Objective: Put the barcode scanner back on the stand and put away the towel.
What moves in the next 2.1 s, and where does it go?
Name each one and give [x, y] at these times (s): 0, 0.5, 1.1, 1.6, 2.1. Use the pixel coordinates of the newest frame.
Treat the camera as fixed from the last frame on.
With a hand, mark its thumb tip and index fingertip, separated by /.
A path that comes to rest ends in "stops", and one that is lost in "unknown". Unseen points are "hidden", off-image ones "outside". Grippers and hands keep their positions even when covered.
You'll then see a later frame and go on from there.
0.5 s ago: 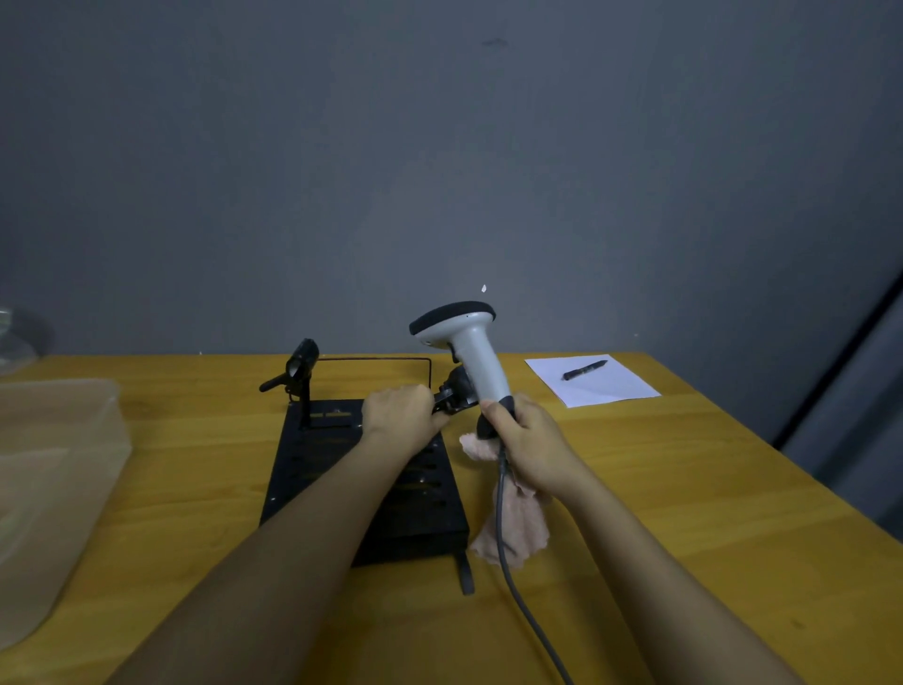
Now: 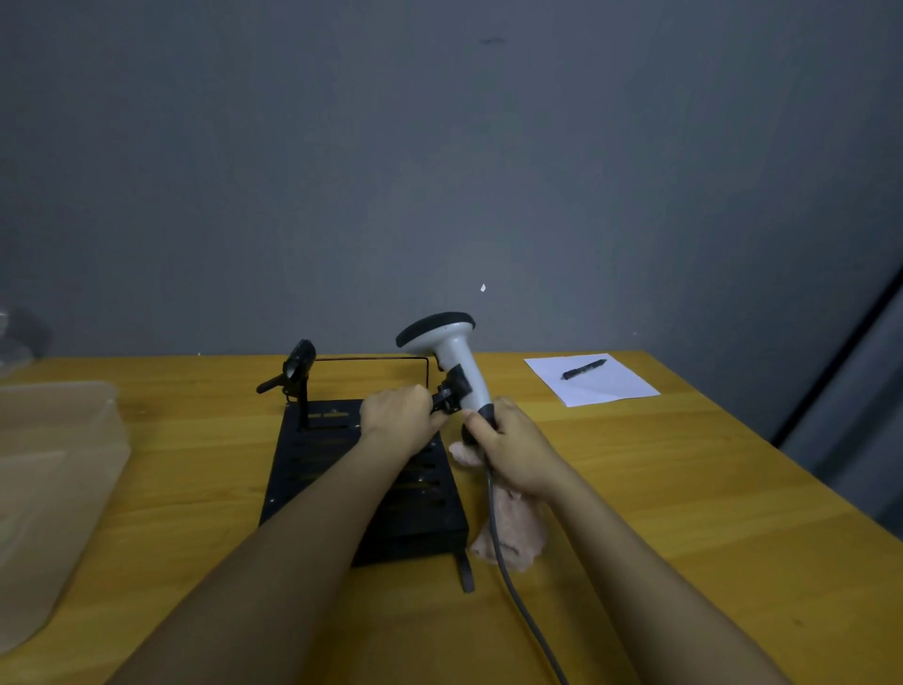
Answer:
gray and black barcode scanner: [459, 364] [457, 355] [458, 367] [437, 372] [437, 372]
pink towel: [514, 521] [514, 521] [541, 486] outside outside
left hand: [444, 403]/[416, 423] [436, 394]/[412, 390] [447, 400]/[448, 320] [87, 437]/[104, 442] outside
right hand: [464, 407]/[478, 434] [453, 391]/[478, 427] [527, 251]/[494, 320] [93, 258]/[107, 331] outside

